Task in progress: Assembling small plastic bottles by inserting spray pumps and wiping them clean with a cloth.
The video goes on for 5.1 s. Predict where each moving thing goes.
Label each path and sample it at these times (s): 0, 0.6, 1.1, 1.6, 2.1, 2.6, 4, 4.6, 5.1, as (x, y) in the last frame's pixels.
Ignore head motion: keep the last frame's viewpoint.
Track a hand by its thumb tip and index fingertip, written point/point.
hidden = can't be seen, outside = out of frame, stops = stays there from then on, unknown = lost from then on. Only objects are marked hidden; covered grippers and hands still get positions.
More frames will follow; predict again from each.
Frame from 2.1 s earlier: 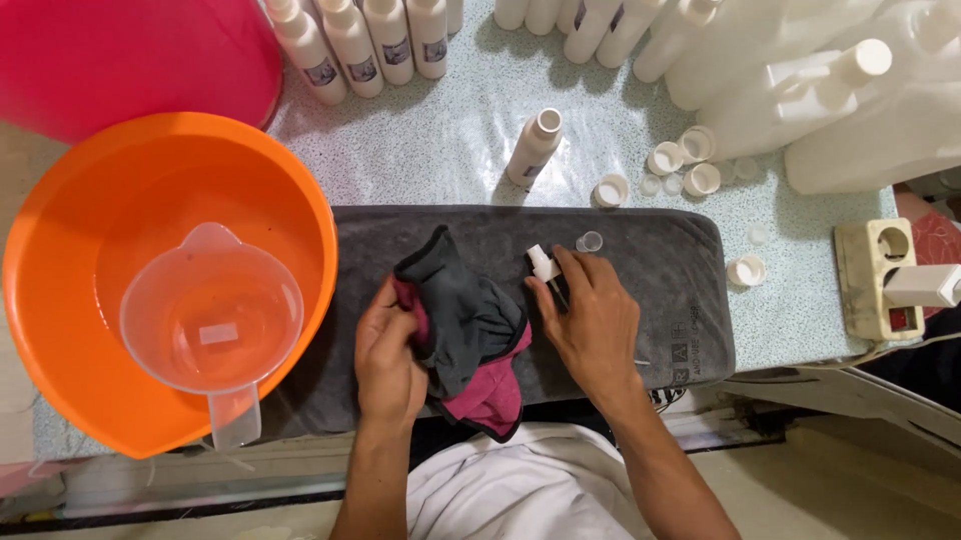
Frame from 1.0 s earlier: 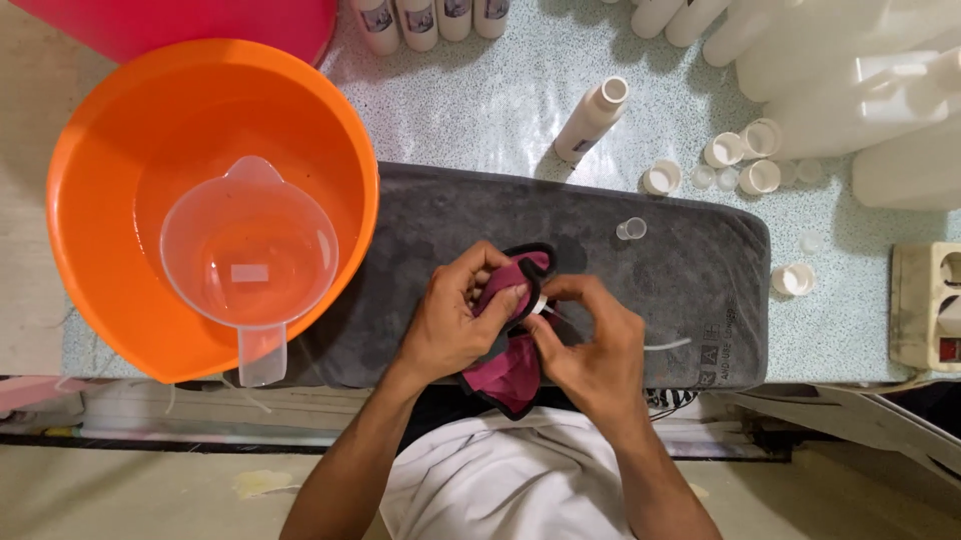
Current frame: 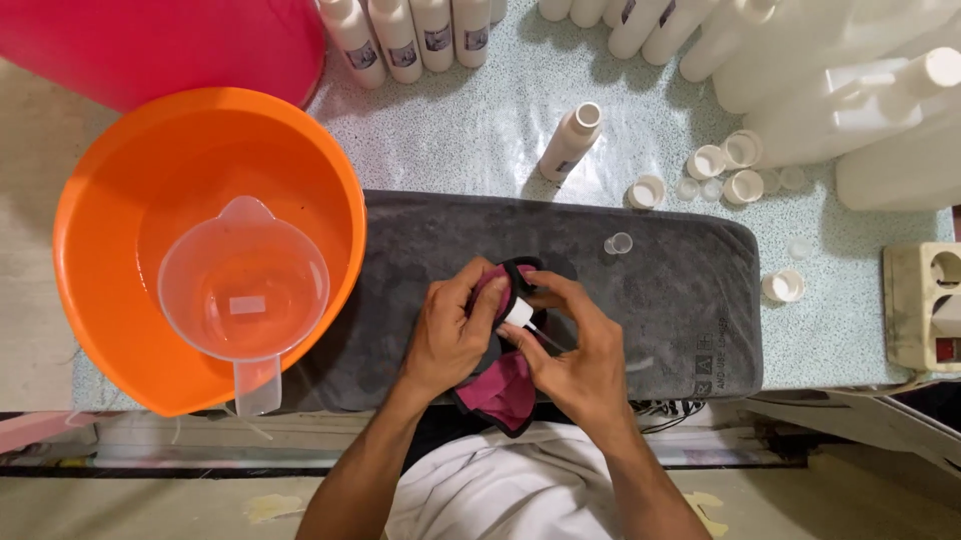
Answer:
white spray pump with tube: (518, 314) (518, 305) (523, 290) (533, 291) (533, 283) (523, 282) (520, 288) stops
left hand: (495, 284)/(507, 300) (492, 268)/(503, 301) (477, 249)/(510, 251) (513, 272)/(526, 270) (483, 256)/(513, 255) (488, 262)/(514, 256) (494, 268)/(505, 281) (493, 257)/(497, 287) (484, 261)/(485, 292)
right hand: (503, 327)/(525, 274) (506, 320)/(535, 264) (510, 308)/(548, 255) (520, 308)/(537, 275) (534, 296)/(540, 267) (508, 302)/(531, 267) (513, 300)/(509, 274) (516, 300)/(516, 268) (507, 305)/(508, 273)

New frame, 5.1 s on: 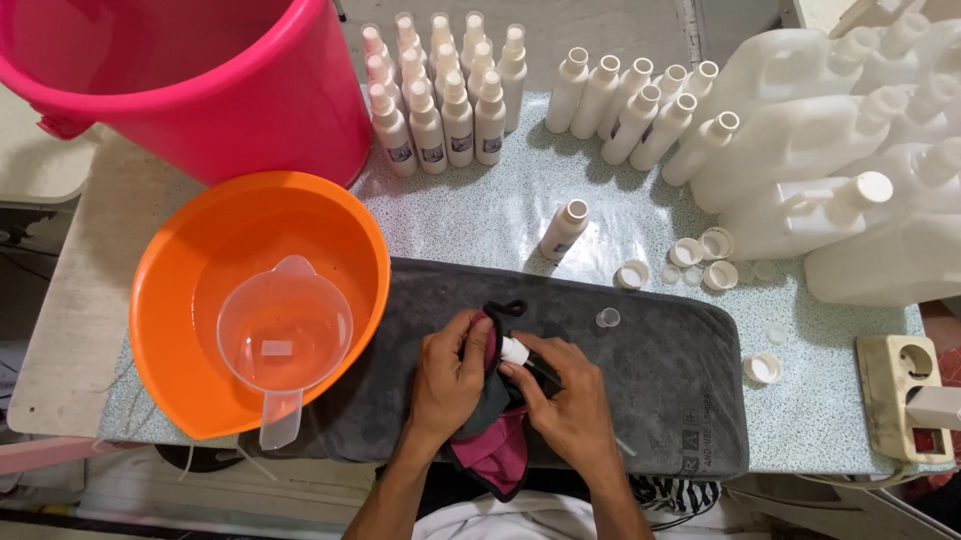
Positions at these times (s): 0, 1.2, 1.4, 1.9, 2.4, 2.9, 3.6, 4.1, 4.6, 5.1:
left hand: (487, 323)/(486, 351) (513, 335)/(516, 335) (504, 322)/(511, 340) (515, 338)/(521, 332) (509, 325)/(523, 337) (503, 321)/(513, 341) (515, 331)/(514, 343) (459, 309)/(475, 334) (516, 334)/(515, 353) (514, 329)/(521, 352)
right hand: (505, 366)/(508, 336) (520, 366)/(520, 339) (515, 363)/(518, 336) (518, 365)/(521, 337) (539, 349)/(515, 347) (519, 353)/(505, 354) (522, 368)/(527, 348) (522, 363)/(525, 337) (521, 368)/(506, 368) (529, 364)/(517, 387)

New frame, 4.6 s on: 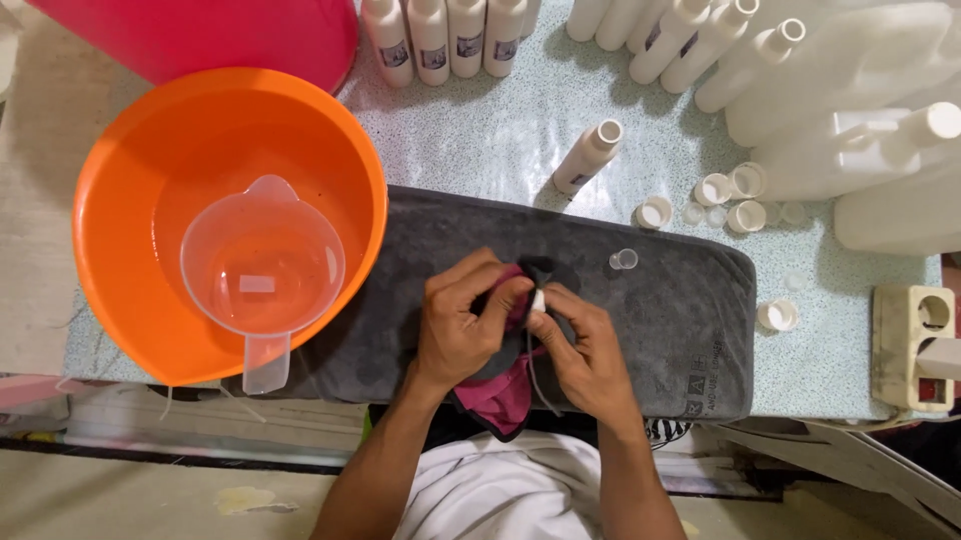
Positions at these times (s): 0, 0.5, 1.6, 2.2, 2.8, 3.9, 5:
white spray pump with tube: (538, 301) (536, 298) (534, 293) (527, 288) (536, 255) (534, 259) (522, 255)
left hand: (530, 275)/(527, 296) (528, 269)/(533, 294) (522, 265)/(515, 276) (515, 258)/(515, 284) (525, 278)/(523, 252) (509, 259)/(534, 253) (508, 254)/(518, 239)
right hand: (529, 311)/(512, 310) (536, 306)/(522, 329) (528, 296)/(522, 328) (524, 292)/(516, 323) (542, 267)/(514, 275) (541, 260)/(491, 287) (537, 274)/(535, 256)

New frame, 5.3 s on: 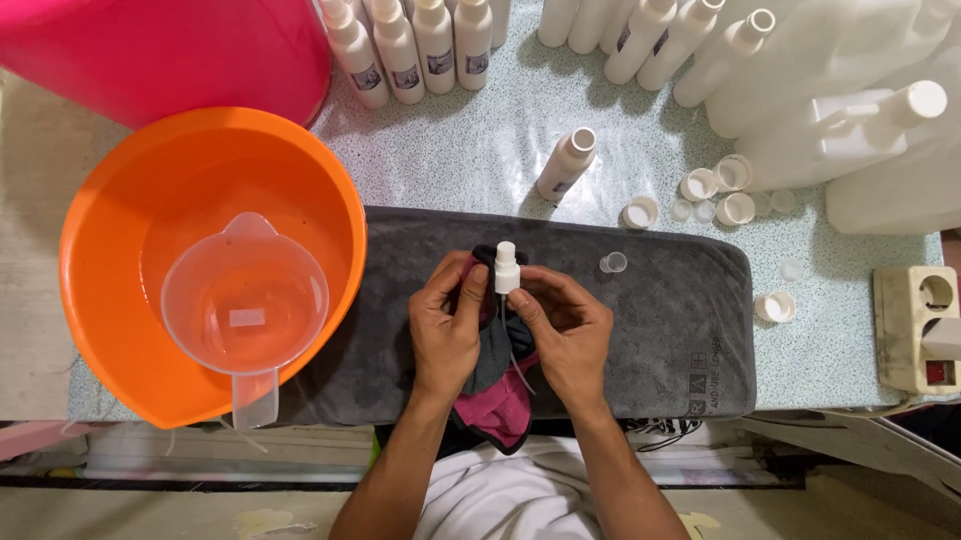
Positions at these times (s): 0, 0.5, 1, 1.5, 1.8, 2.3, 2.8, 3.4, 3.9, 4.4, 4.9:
grey and pink cloth: (495, 357) (496, 362) (503, 366) (502, 367) (503, 371) (503, 373) (504, 369) (504, 382) (490, 351) (501, 354) (502, 362)
white spray pump with tube: (508, 274) (528, 273) (537, 283) (535, 288) (534, 286) (535, 288) (532, 292) (523, 292) (545, 301) (521, 289) (511, 287)
left hand: (483, 265)/(500, 268) (495, 278)/(500, 261) (526, 297)/(525, 295) (531, 307)/(527, 307) (530, 303)/(528, 311) (536, 312)/(533, 312) (530, 308)/(528, 303) (529, 307)/(528, 307) (437, 266)/(445, 263) (507, 292)/(490, 266) (483, 285)/(490, 267)
right hand: (513, 289)/(521, 267) (526, 288)/(532, 260) (539, 300)/(540, 272) (537, 307)/(537, 278) (538, 305)/(535, 276) (539, 304)/(533, 279) (525, 315)/(535, 275) (531, 308)/(534, 291) (532, 317)/(557, 279) (525, 306)/(520, 279) (527, 297)/(515, 275)

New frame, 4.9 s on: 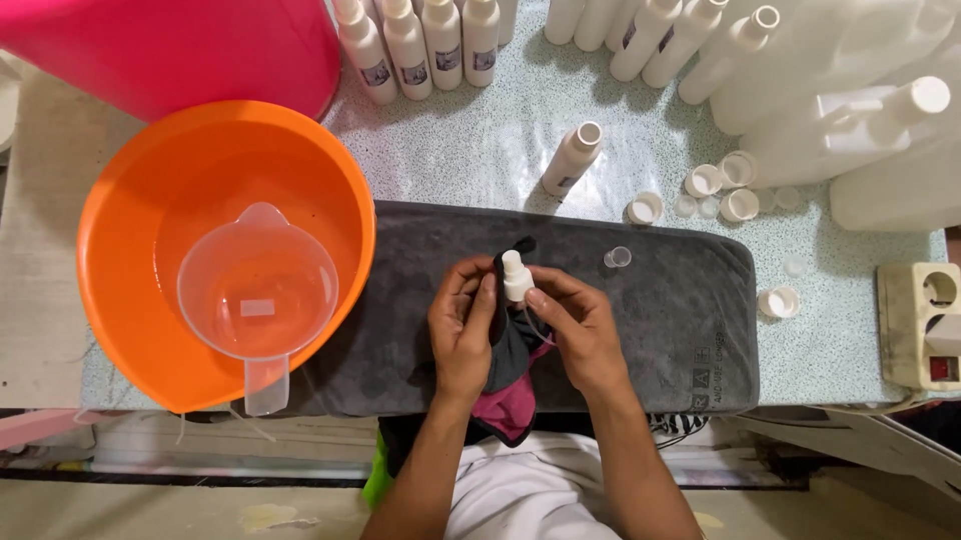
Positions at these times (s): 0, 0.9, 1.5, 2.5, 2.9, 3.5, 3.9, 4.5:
white spray pump with tube: (517, 280) (508, 289) (503, 245) (576, 243) (699, 236) (710, 244) (613, 282) (590, 261)
left hand: (489, 278)/(496, 261) (493, 249)/(512, 281) (498, 273)/(495, 273) (503, 301)/(489, 303) (489, 315)/(480, 322) (476, 298)/(474, 285) stops
right hand: (532, 290)/(520, 269) (510, 307)/(515, 276) (515, 261)/(512, 223) (563, 261)/(582, 229) (681, 246)/(699, 228) (661, 269)/(685, 235) (586, 301)/(605, 282) (579, 270)/(599, 261)

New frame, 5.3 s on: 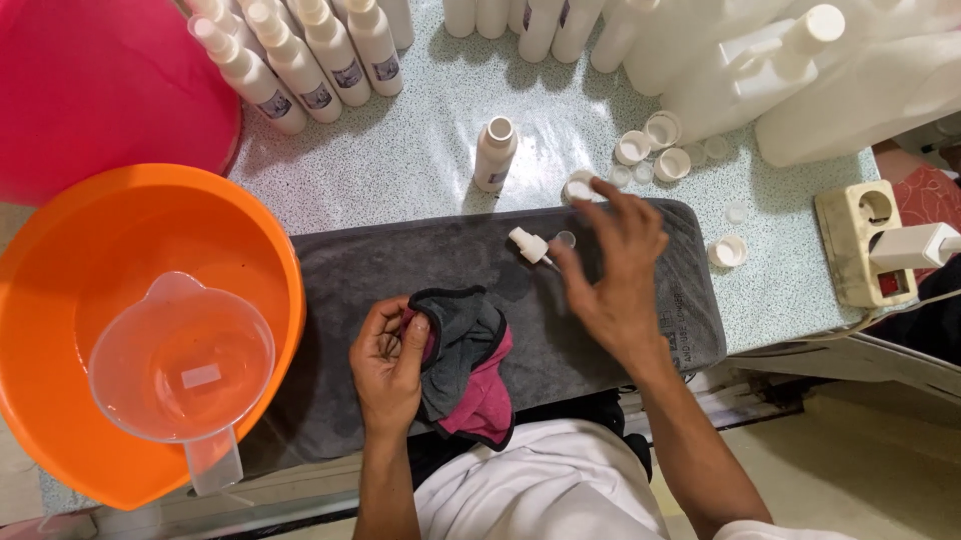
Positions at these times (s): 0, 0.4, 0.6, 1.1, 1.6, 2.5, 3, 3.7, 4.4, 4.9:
grey and pink cloth: (463, 363) (461, 363) (462, 364) (462, 365) (462, 365) (457, 355) (460, 357) (462, 356) (428, 331) (454, 340)
small white labelled bottle: (494, 154) (494, 154) (494, 154) (494, 154) (494, 154) (491, 154) (484, 202) (491, 226) (505, 265) (471, 274)
left hand: (419, 315)/(420, 303) (419, 316)/(419, 304) (419, 314)/(418, 303) (417, 316)/(416, 304) (417, 317)/(418, 304) (402, 299)/(408, 286) (406, 302)/(414, 292) (404, 303)/(415, 293) (356, 319)/(352, 279) (443, 312)/(448, 287)
right hand: (555, 240)/(569, 201) (593, 212)/(607, 176) (568, 229)/(577, 198) (507, 267)/(510, 227) (547, 223)/(563, 181) (482, 204)/(512, 108) (469, 216)/(464, 175) (475, 243)/(479, 206) (521, 248)/(484, 246) (484, 282)/(468, 242)

